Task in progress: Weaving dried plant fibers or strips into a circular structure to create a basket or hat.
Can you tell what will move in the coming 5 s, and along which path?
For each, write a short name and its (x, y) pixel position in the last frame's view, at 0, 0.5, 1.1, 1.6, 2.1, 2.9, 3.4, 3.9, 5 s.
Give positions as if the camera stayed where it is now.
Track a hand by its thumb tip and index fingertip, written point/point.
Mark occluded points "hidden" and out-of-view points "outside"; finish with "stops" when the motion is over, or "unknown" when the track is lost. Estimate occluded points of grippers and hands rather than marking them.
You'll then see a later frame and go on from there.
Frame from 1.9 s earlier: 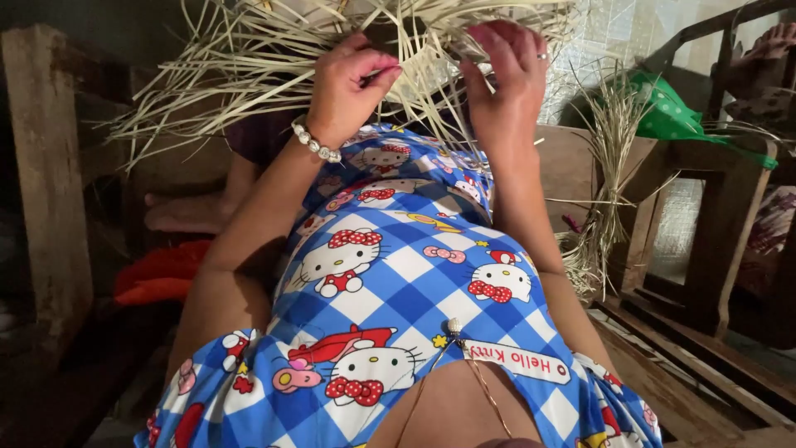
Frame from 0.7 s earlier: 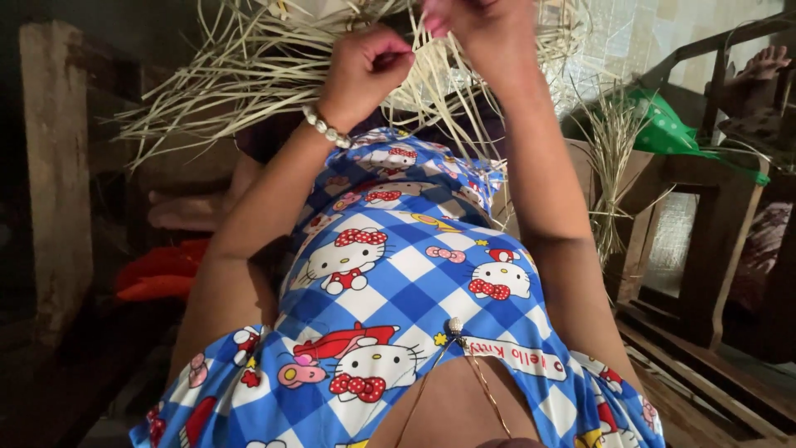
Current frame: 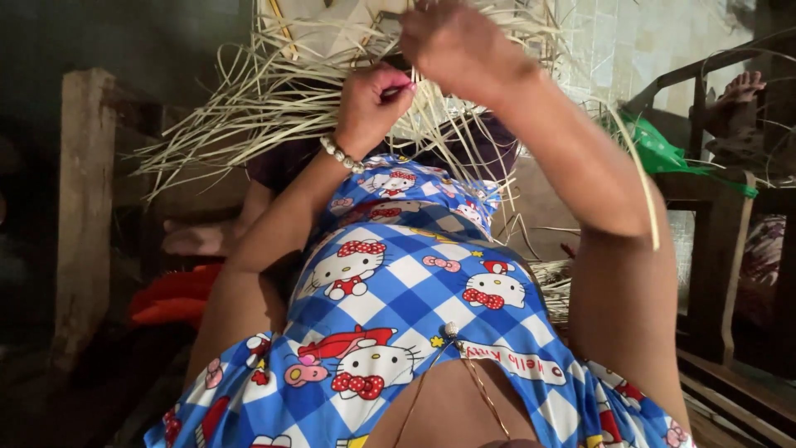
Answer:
round woven straw piece with loose strands: (386, 81) (396, 82) (394, 89) (393, 90) (413, 82) (434, 86) (425, 89) (420, 88) (425, 78)
left hand: (413, 85)/(409, 95) (415, 85)/(415, 84) (412, 99)/(414, 99) (414, 100)/(413, 103) (416, 100)/(414, 105) (435, 104)/(440, 99) (431, 107)/(439, 105) (430, 109)/(431, 105) (420, 89)/(424, 82)

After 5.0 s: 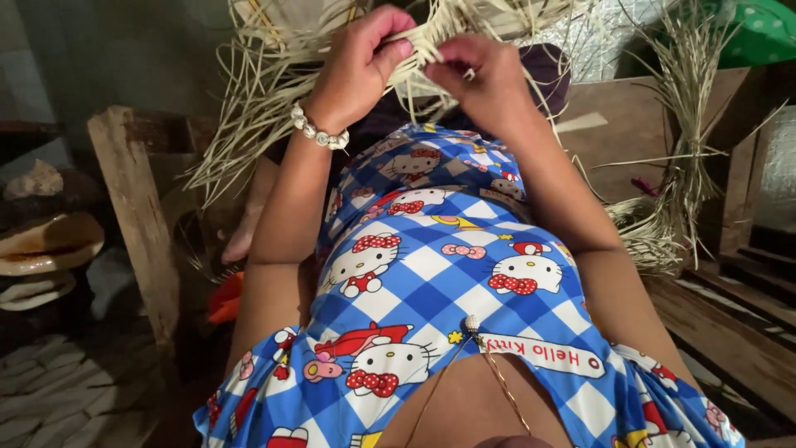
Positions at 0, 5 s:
left hand: (411, 46)/(414, 37) (408, 18)/(409, 21)

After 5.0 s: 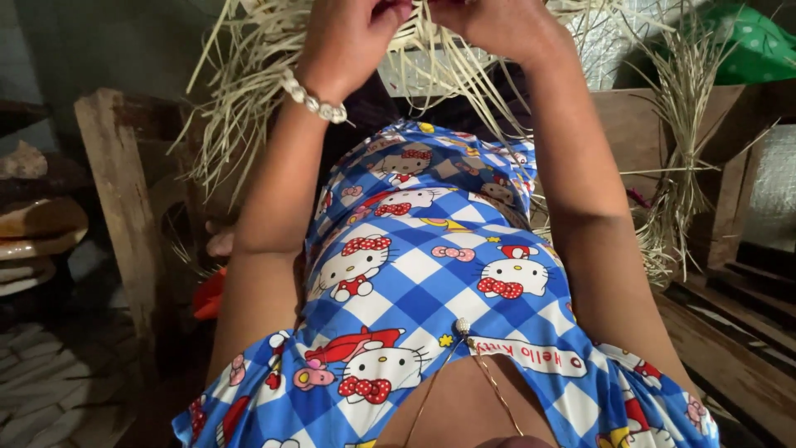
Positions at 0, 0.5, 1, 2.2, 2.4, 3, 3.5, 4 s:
left hand: (403, 12)/(405, 14) (421, 12)/(412, 12) (409, 11)/(401, 14) outside outside outside outside/(401, 9) outside

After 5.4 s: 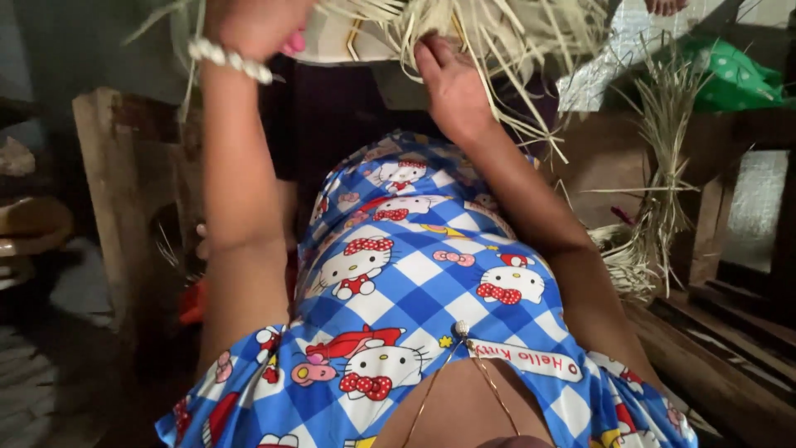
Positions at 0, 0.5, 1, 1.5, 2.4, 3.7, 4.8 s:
round woven straw piece with loose strands: (435, 17) (439, 20) (432, 33) (421, 33) (423, 35) (421, 37) (417, 39)
right hand: (435, 79)/(415, 44) (444, 68)/(424, 45) (549, 117)/(582, 74) (461, 47)/(439, 16) (443, 14)/outside (450, 32)/(457, 26) (440, 34)/(445, 34)

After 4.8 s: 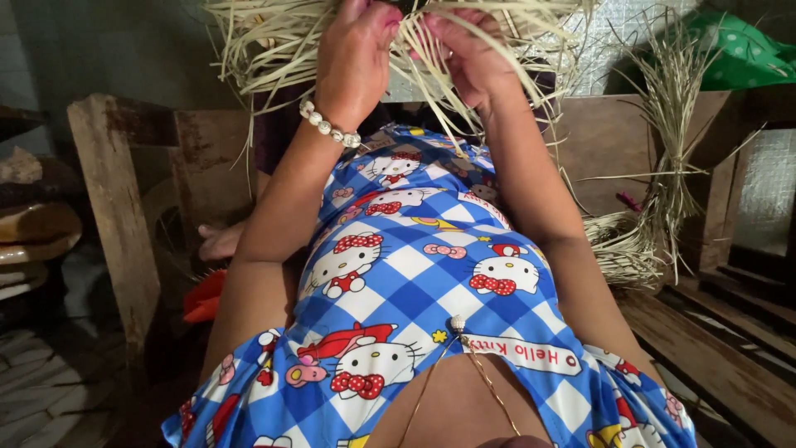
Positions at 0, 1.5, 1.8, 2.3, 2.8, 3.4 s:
left hand: (387, 25)/(395, 20) (400, 27)/(404, 27) (401, 25)/(404, 30) (399, 25)/(408, 21) (400, 29)/(409, 25) (360, 27)/(382, 22)
right hand: (429, 24)/(433, 24) (406, 13)/(406, 4) (405, 11)/(406, 14) (408, 51)/(409, 52) (456, 29)/(452, 32) (419, 45)/(415, 46)

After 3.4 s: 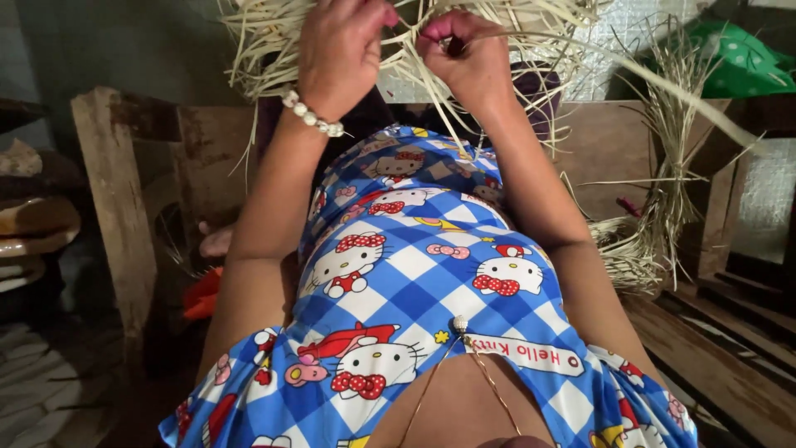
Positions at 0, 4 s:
left hand: (367, 25)/(389, 21) (409, 22)/(403, 15)

